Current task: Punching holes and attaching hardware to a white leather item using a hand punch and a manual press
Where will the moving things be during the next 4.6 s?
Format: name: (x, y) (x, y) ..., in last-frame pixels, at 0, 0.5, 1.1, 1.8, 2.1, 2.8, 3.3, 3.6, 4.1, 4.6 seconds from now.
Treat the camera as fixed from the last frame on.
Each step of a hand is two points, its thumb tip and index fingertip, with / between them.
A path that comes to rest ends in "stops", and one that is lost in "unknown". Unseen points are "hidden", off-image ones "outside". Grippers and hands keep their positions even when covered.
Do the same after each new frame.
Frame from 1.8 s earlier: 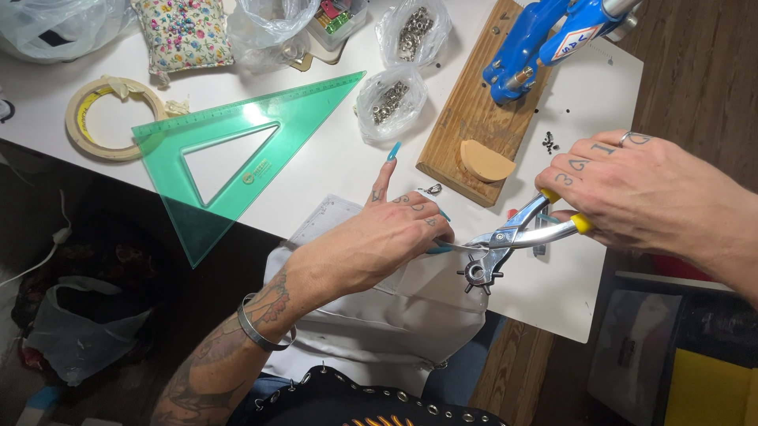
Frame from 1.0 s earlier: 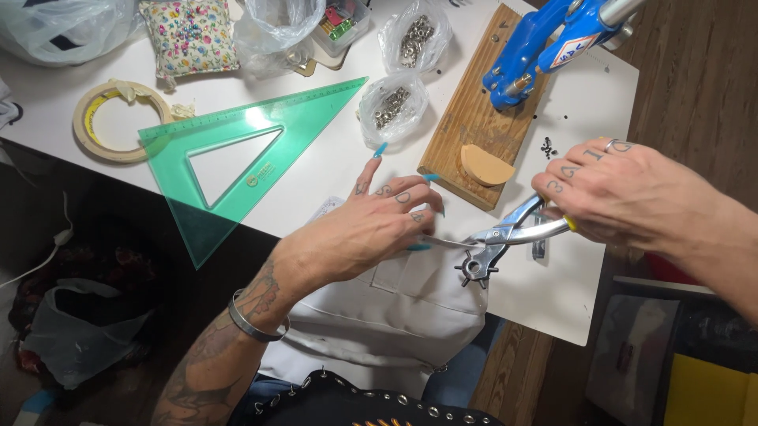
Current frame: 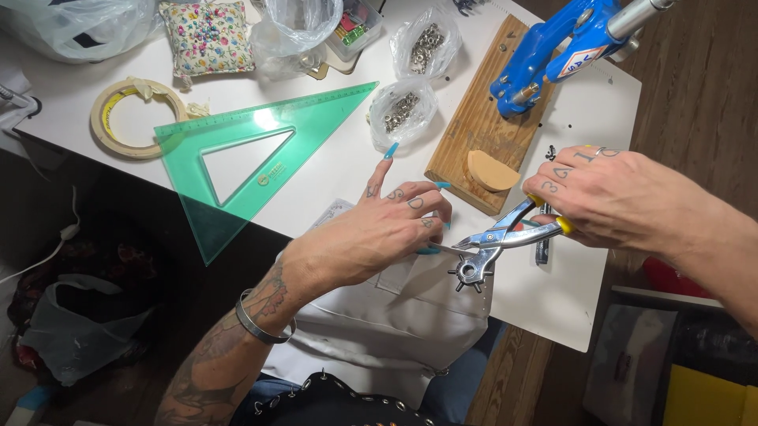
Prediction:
rotary hole punch pliers with yellow handles: (502, 237) (502, 237) (504, 234) (495, 239) (491, 235) (490, 235) (492, 237) (492, 242) (482, 234) (477, 231)
white leather bag with chain: (388, 311) (388, 311) (381, 313) (375, 317) (370, 317) stops
left hand: (393, 231)/(426, 241) (415, 231)/(428, 243) (388, 230)/(385, 233) (384, 237)/(381, 242) (382, 238)/(377, 243) (382, 237)/(380, 244) (369, 236)/(373, 243) stops
right hand: (535, 212)/(554, 192) (549, 194)/(552, 193) (532, 213)/(545, 188) (549, 215)/(523, 189) (523, 212)/(522, 182) (520, 199)/(531, 189) (521, 220)/(519, 184) (530, 229)/(507, 200) (509, 227)/(505, 186) (504, 213)/(509, 181)

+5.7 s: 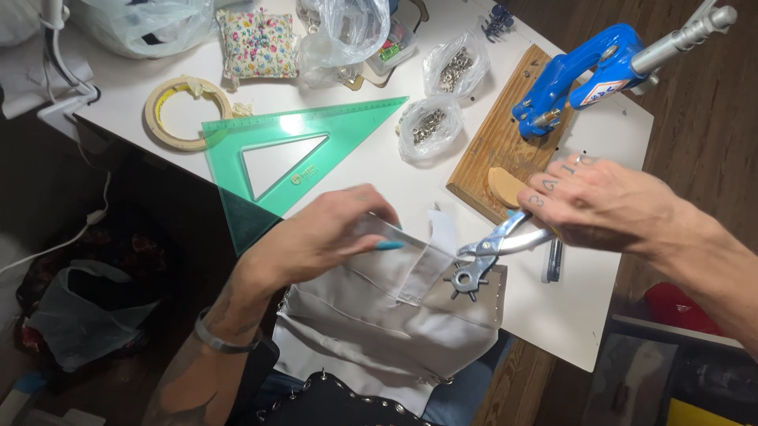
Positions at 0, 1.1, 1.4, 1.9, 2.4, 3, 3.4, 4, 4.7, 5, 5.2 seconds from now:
rotary hole punch pliers with yellow handles: (496, 246) outside (712, 365) (649, 317) (605, 305) (595, 302) (596, 301) (623, 304) (613, 302) (612, 302) (605, 301)
white leather bag with chain: (388, 314) (557, 380) (540, 352) (528, 353) (514, 358) (516, 359) (518, 360) (519, 360) (523, 361) stops
left hand: (386, 244)/(393, 228) (634, 317)/(621, 326) (570, 317)/(584, 275) (536, 308)/(545, 285) (524, 313)/(539, 285) (534, 311)/(540, 286) (536, 312)/(541, 287) (529, 309)/(540, 288) (529, 309)/(543, 288) (536, 311)/(544, 290) (534, 316)/(548, 281)
right hand: (527, 212)/(539, 204) outside (745, 388)/(748, 348) (714, 309)/(704, 269) (675, 278)/(668, 270) (663, 283)/(673, 279) (679, 270)/(676, 279) (669, 295)/(682, 280) (662, 280)/(684, 281) (658, 279)/(683, 278) (663, 278)/(675, 276)

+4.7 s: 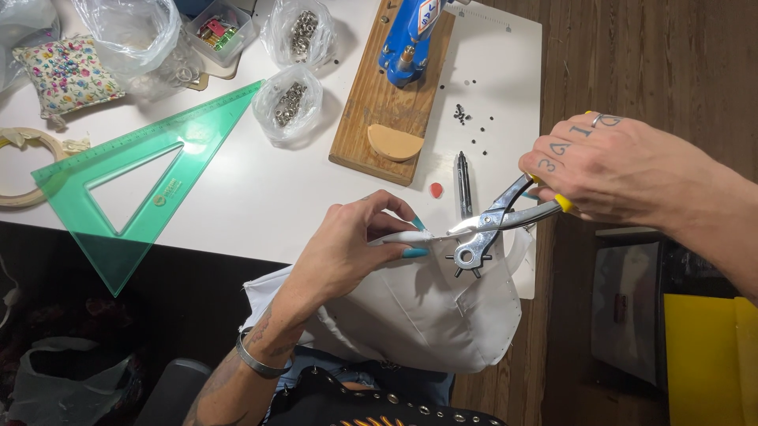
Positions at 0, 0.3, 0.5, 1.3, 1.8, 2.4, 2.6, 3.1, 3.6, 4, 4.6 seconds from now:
rotary hole punch pliers with yellow handles: (500, 219) (499, 219) (497, 219) (513, 232) (515, 238) (515, 241) (515, 243) (521, 252) (535, 256) (533, 251) (532, 249)
white leather bag with chain: (405, 305) (406, 306) (407, 306) (393, 317) (395, 322) (394, 323) (395, 323) (393, 330) stops
left hand: (402, 251)/(410, 227) (407, 251)/(410, 229) (407, 257)/(409, 218) (456, 279)/(460, 268) (455, 284)/(453, 273) (448, 284)/(452, 279) (452, 287)/(452, 281) (461, 307)/(458, 290) (466, 309)/(463, 300) (472, 310)/(468, 298) (471, 307)/(468, 296)
right hand: (536, 181)/(556, 175) (532, 181)/(555, 173) (540, 179)/(553, 174) (551, 208)/(558, 187) (565, 207)/(566, 194) (567, 197)/(570, 198) (570, 193)/(576, 198) (555, 206)/(567, 201) (572, 217)/(566, 206) (587, 213)/(569, 203) (577, 218)/(569, 204)

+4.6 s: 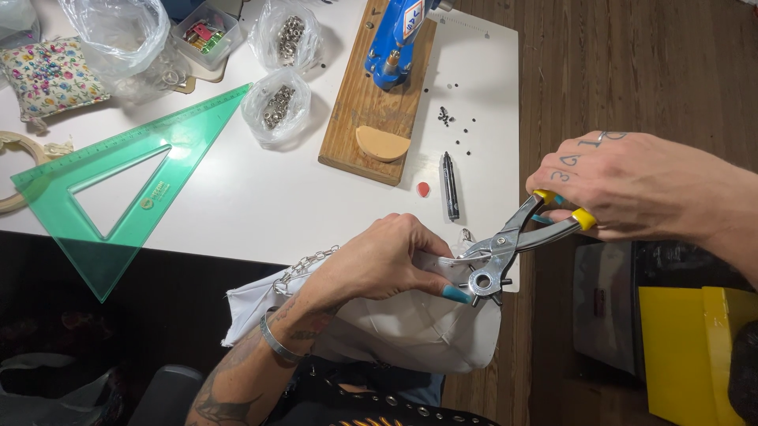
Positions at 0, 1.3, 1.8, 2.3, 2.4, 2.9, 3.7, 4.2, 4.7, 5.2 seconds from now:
rotary hole punch pliers with yellow handles: (513, 239) (520, 239) (522, 243) (520, 241) (519, 242) (510, 243) (611, 226) (500, 226) (591, 128) (572, 96)
white leather bag with chain: (385, 323) (386, 321) (388, 321) (392, 316) (392, 316) (390, 323) (394, 305) (399, 288) (410, 282) (401, 293)
left hand: (457, 294)/(454, 284) (457, 285)/(464, 272) (465, 291)/(471, 277) (466, 287)/(469, 275) (467, 286)/(466, 280) (454, 283)/(458, 269) (446, 257)/(436, 262) (443, 247)/(440, 254) (408, 263)/(422, 262) (404, 266)/(418, 262)
right hand: (553, 208)/(546, 196) (555, 224)/(545, 203) (559, 221)/(549, 207) (558, 221)/(548, 203) (557, 220)/(551, 206) (545, 219)/(547, 208) (657, 226)/(635, 183) (536, 212)/(520, 185) (553, 148)/(535, 145) (508, 110)/(512, 95)

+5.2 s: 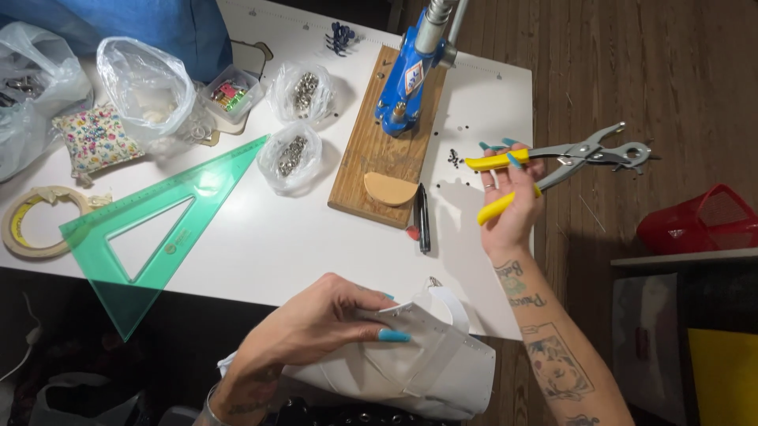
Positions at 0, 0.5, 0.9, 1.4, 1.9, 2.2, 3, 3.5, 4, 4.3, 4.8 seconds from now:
rotary hole punch pliers with yellow handles: (574, 155) (580, 159) (520, 286) (486, 298) (486, 300) (485, 298) (488, 302) (482, 301) (510, 309) (504, 311) (491, 312)
white leather bag with chain: (391, 361) (392, 369) (391, 366) (371, 379) (366, 379) (365, 379) (360, 384) (359, 389) (361, 384) stops
left hand: (394, 334)/(411, 328) (398, 338)/(416, 327) (394, 332)/(417, 321) (399, 341)/(425, 332) (403, 337)/(420, 335) (406, 341)/(423, 332) (403, 349)/(425, 338) (406, 359)/(417, 334) (412, 353)/(420, 347) (413, 357)/(424, 347) (416, 350)/(420, 345)
right hand: (509, 168)/(514, 152) (507, 186)/(517, 159) (552, 274)/(523, 249) (514, 282)/(494, 262) (514, 286)/(495, 263) (514, 284)/(495, 265) (526, 271)/(514, 275) (527, 262)/(518, 270) (532, 291)/(520, 268) (529, 296)/(513, 272) (515, 295)/(501, 273)

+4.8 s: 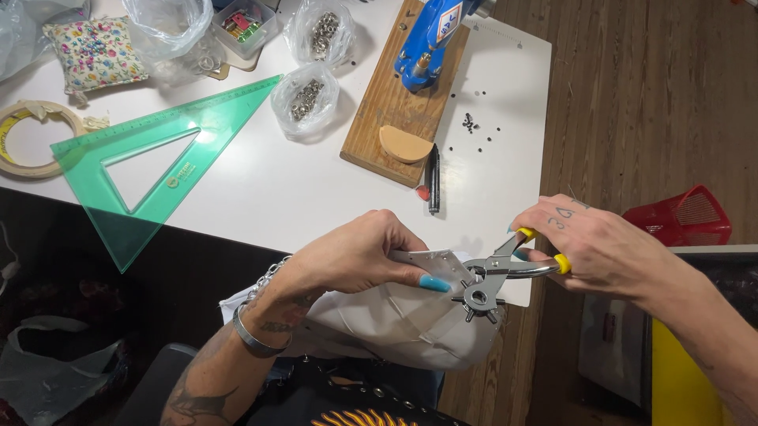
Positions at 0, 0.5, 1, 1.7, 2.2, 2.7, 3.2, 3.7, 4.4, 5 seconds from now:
rotary hole punch pliers with yellow handles: (503, 267) (507, 272) (506, 268) (504, 268) (504, 271) (521, 275) (528, 326) (415, 349) (417, 321) (382, 306)
white leather bag with chain: (383, 317) (385, 316) (384, 316) (383, 315) (376, 306) (377, 294) (367, 372) (294, 179) (287, 155) (276, 167)
left hand: (441, 289)/(442, 287) (440, 287)/(443, 285) (442, 288)/(442, 287) (438, 288)/(439, 289) (431, 278)/(432, 284) (266, 257)/(230, 228) (231, 356)/(217, 350) (401, 35)/(403, 36) (236, 298)/(237, 303) (260, 260)/(246, 244)
right hand: (529, 252)/(517, 230) (540, 249)/(521, 235) (541, 245)/(524, 238) (543, 243)/(526, 240) (532, 258)/(513, 246) (523, 287)/(513, 272) (527, 349)/(513, 336) (416, 389)/(403, 367) (394, 393)/(384, 336) (361, 354)/(356, 321)

